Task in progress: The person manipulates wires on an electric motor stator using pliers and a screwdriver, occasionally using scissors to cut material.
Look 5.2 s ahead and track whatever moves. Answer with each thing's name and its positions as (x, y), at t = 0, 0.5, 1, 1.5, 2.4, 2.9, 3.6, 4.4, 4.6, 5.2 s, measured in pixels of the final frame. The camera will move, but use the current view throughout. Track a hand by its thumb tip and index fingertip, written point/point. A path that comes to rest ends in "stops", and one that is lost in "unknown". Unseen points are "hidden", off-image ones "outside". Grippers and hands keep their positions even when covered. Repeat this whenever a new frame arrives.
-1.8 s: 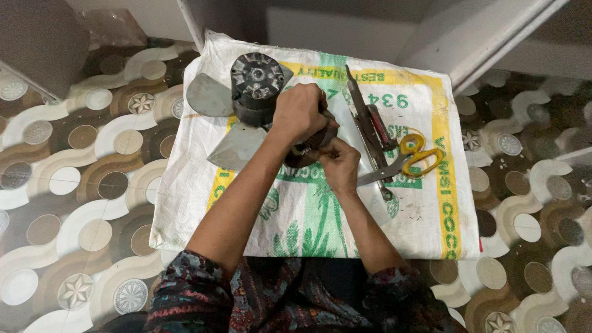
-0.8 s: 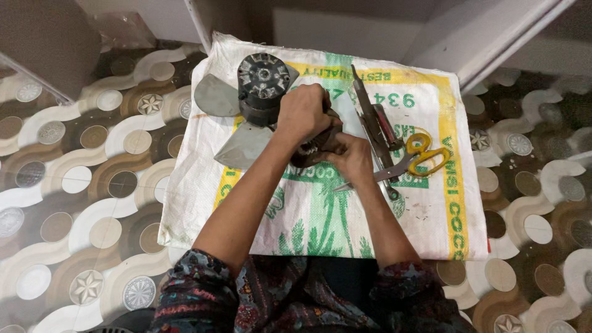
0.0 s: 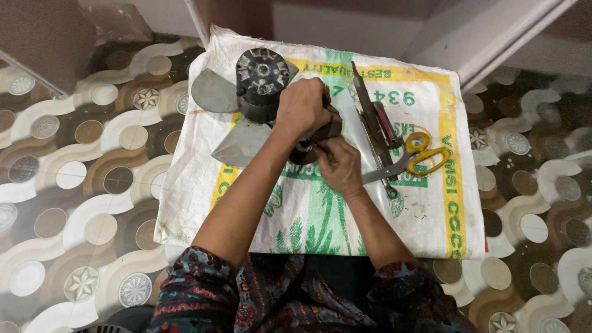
thin metal screwdriver rod: hidden hidden hidden hidden hidden hidden (300, 177) hidden hidden (327, 143)
left hand: (334, 116)/(323, 103) (339, 120)/(325, 105) (341, 113)/(326, 98) (341, 114)/(325, 100) (339, 117)/(327, 102) (341, 116)/(327, 99) (337, 109)/(322, 98) (350, 104)/(322, 98) stops
right hand: (320, 148)/(322, 145) (319, 152)/(323, 152) (321, 150)/(322, 147) (325, 152)/(323, 149) (321, 146)/(338, 148) (322, 146)/(336, 148) (297, 179)/(308, 177) (333, 165)/(341, 164) (345, 161)/(349, 158) (337, 151)/(332, 147)

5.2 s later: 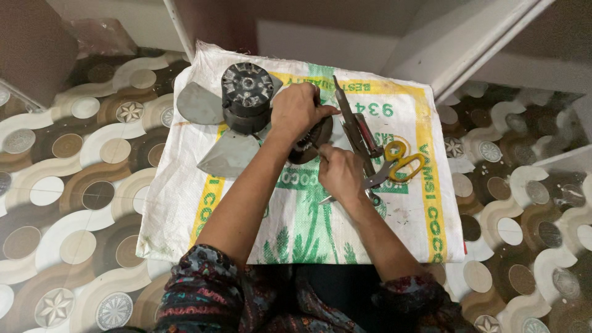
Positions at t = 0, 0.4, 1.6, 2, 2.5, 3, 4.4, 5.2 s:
left hand: (338, 112)/(314, 105) (338, 114)/(315, 104) (335, 113)/(317, 105) (340, 115)/(322, 107) stops
right hand: (327, 156)/(322, 153) (320, 160)/(317, 155) (322, 152)/(320, 146) (326, 152)/(324, 150) (347, 149)/(344, 146) (312, 156)/(321, 127) (333, 168)/(330, 161) (324, 161)/(322, 159)

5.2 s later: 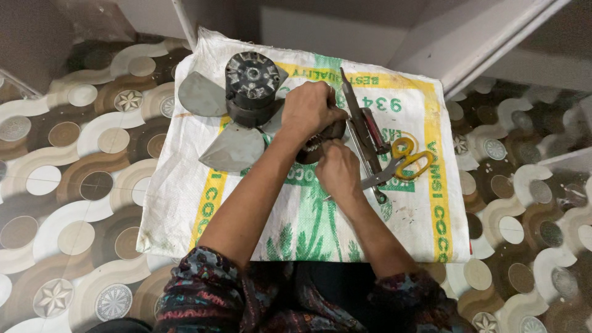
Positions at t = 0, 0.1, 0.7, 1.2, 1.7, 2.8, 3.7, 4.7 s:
left hand: (344, 117)/(331, 106) (347, 114)/(332, 104) (355, 125)/(315, 108) (349, 108)/(325, 94) (348, 110)/(325, 95) (346, 107)/(322, 94) (350, 116)/(323, 108) (345, 105)/(323, 94)
right hand: (329, 158)/(326, 156) (329, 156)/(326, 151) (330, 160)/(324, 154) (338, 142)/(335, 141) (336, 142)/(333, 137) (338, 150)/(336, 144) (322, 144)/(328, 141) (342, 143)/(338, 142)

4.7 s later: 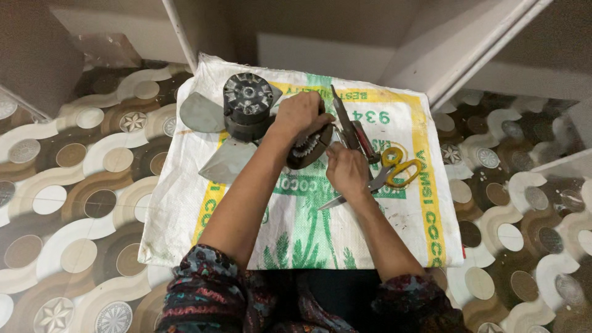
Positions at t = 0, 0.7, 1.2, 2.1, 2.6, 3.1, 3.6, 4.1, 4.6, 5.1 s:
left hand: (334, 118)/(313, 108) (323, 110)/(312, 111) (328, 115)/(317, 113) (328, 121)/(316, 113) (321, 125)/(305, 108) (321, 114)/(298, 103) (326, 114)/(298, 107) (327, 114)/(301, 106) (329, 116)/(305, 105) (331, 121)/(308, 111)

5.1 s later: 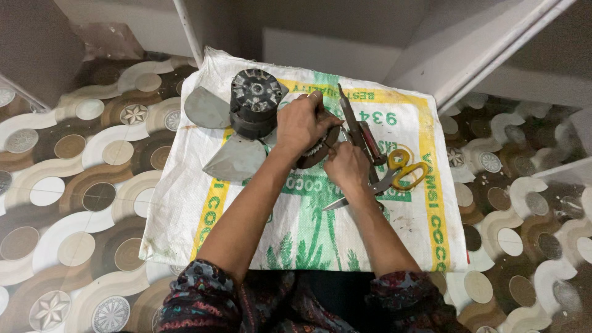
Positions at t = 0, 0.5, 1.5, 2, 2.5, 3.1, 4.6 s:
brown ring-shaped motor stator: (312, 142) (311, 142) (315, 139) (313, 146) (311, 134) (314, 135) (298, 140)
thin metal screwdriver rod: (329, 147) (342, 183) stops
left hand: (341, 123)/(317, 113) (333, 119)/(318, 107) (338, 121)/(321, 113) (339, 128)/(316, 111) (338, 124)/(315, 100) (307, 127)/(311, 104) (285, 135)/(277, 114)
right hand: (333, 153)/(335, 155) (330, 164)/(338, 152) (326, 172)/(317, 149) (308, 184)/(307, 155) (347, 154)/(338, 143) (327, 152)/(333, 141) (326, 130)/(321, 125)

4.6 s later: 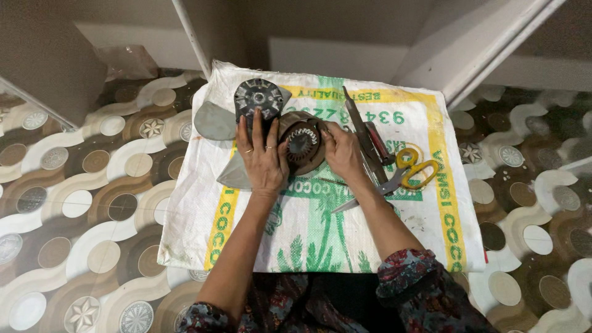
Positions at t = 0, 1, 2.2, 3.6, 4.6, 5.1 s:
left hand: (284, 138)/(276, 118) (313, 189)/(309, 186) (318, 175)/(320, 174) (320, 179)/(321, 177) (323, 180)/(319, 182) (317, 179)/(315, 180)
right hand: (327, 132)/(322, 127) (346, 178)/(346, 155) (324, 178)/(323, 174) (329, 175)/(328, 175) (329, 177)/(326, 178) (321, 178)/(322, 176)

